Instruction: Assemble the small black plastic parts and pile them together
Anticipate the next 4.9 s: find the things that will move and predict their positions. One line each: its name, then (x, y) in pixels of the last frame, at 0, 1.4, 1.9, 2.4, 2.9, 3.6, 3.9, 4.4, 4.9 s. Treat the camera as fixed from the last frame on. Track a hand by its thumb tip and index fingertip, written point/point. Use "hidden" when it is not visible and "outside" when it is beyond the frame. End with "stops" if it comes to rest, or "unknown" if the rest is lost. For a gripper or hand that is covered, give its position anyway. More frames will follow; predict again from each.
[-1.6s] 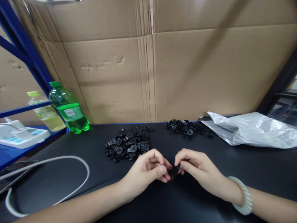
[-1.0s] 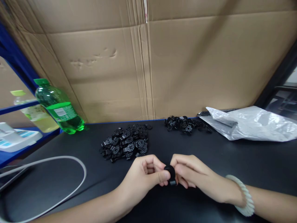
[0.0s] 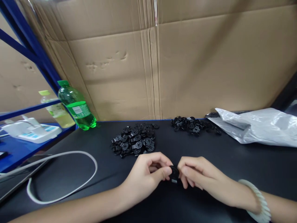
black round plastic clip: hidden hidden (193, 144) (181, 154) (178, 166) (180, 174) (172, 166) (141, 136) hidden
left hand: (175, 170)/(173, 170) (172, 171)/(183, 174) (174, 166)/(179, 164) (179, 166)/(175, 151) (180, 167)/(174, 165) (182, 173)/(177, 171) (171, 161)/(167, 161) (142, 136)/(144, 136) (171, 176)/(179, 175)
right hand: (180, 170)/(182, 183) (200, 132)/(194, 128) (194, 137)/(193, 139) (186, 155)/(185, 154) (180, 163)/(183, 165) (180, 168)/(185, 179) (181, 165)/(180, 174) (180, 164)/(180, 176) (197, 143)/(193, 141)

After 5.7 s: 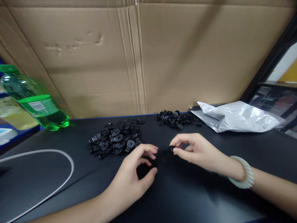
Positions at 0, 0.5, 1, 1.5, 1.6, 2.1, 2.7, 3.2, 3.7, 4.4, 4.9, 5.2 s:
black round plastic clip: (168, 154) (168, 167) (164, 169) (161, 164) (164, 169) (166, 172) (138, 147) hidden hidden hidden hidden hidden
black round plastic clip: hidden hidden hidden hidden hidden hidden hidden hidden hidden (163, 149) (160, 160) (160, 164)
left hand: (155, 168)/(159, 157) (170, 190)/(165, 159) (164, 164)/(160, 167) (161, 162)/(160, 168) (162, 163)/(163, 171) (166, 169)/(164, 175) (137, 144)/(142, 145) (141, 154)/(150, 151) (155, 187)/(173, 184) (163, 163)/(164, 151) (158, 161)/(158, 155) (157, 163)/(159, 158)
right hand: (174, 148)/(170, 150) (169, 163)/(160, 159) (162, 159)/(162, 162) (162, 165)/(161, 164) (163, 161)/(165, 166) (162, 160)/(169, 168) (165, 153)/(162, 165) (164, 154)/(163, 169) (180, 126)/(175, 125) (175, 159)/(168, 162) (166, 172)/(169, 176) (161, 167)/(166, 167)

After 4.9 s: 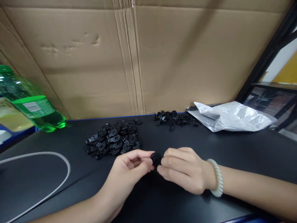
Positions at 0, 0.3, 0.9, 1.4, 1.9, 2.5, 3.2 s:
black round plastic clip: (156, 160) (156, 163) (155, 166) (153, 170) hidden hidden hidden
left hand: (155, 161)/(155, 155) (153, 162)/(155, 157) (153, 165)/(154, 161) (150, 168)/(152, 167) (125, 131)/(130, 132) (144, 159)/(157, 159) (158, 169)/(159, 147)
right hand: (162, 171)/(165, 175) (157, 166)/(162, 166) (156, 159)/(163, 177) (153, 165)/(164, 182) (153, 154)/(149, 168) (176, 123)/(169, 125) (158, 149)/(158, 148)

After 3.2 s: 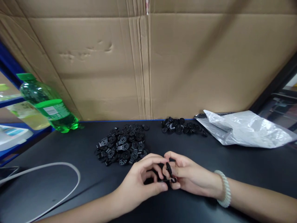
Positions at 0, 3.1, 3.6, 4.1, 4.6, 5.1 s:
right hand: (169, 168)/(168, 163) (176, 155)/(172, 149) (173, 154)/(170, 151) (177, 132)/(172, 132) (171, 131)/(171, 129) (181, 128)/(178, 125)

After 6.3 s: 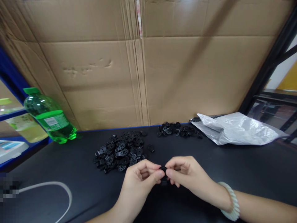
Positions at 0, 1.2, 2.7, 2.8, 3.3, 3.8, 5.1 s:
black round plastic clip: (164, 174) (163, 185) hidden hidden hidden hidden hidden
black round plastic clip: hidden hidden (164, 141) (165, 149) (166, 174) (166, 178) (167, 182)
left hand: (166, 171)/(162, 172) (160, 178)/(161, 182) (155, 159)/(161, 159) (156, 158)/(164, 163) (165, 175)/(162, 168) (166, 176)/(165, 173) (168, 180)/(166, 175)
right hand: (164, 175)/(165, 176) (162, 182)/(167, 190) (168, 141)/(164, 140) (173, 157)/(168, 155) (175, 187)/(173, 188) (168, 181)/(173, 186) (171, 178)/(179, 201)

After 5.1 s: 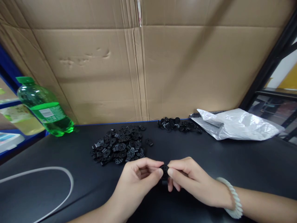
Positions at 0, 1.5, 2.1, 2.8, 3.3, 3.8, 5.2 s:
black round plastic clip: hidden (176, 124) (169, 167) (166, 172) (168, 179) (162, 170) hidden
left hand: (165, 171)/(164, 167) (143, 148)/(152, 146) (167, 185)/(171, 157) (168, 175)/(165, 172) (171, 179)/(167, 175) (160, 165)/(160, 166) (152, 164)/(163, 159)
right hand: (168, 170)/(177, 192) (173, 124)/(175, 126) (170, 161)/(171, 166) (168, 174)/(171, 179) (169, 174)/(175, 187) (167, 172)/(168, 179) (166, 116)/(162, 117)

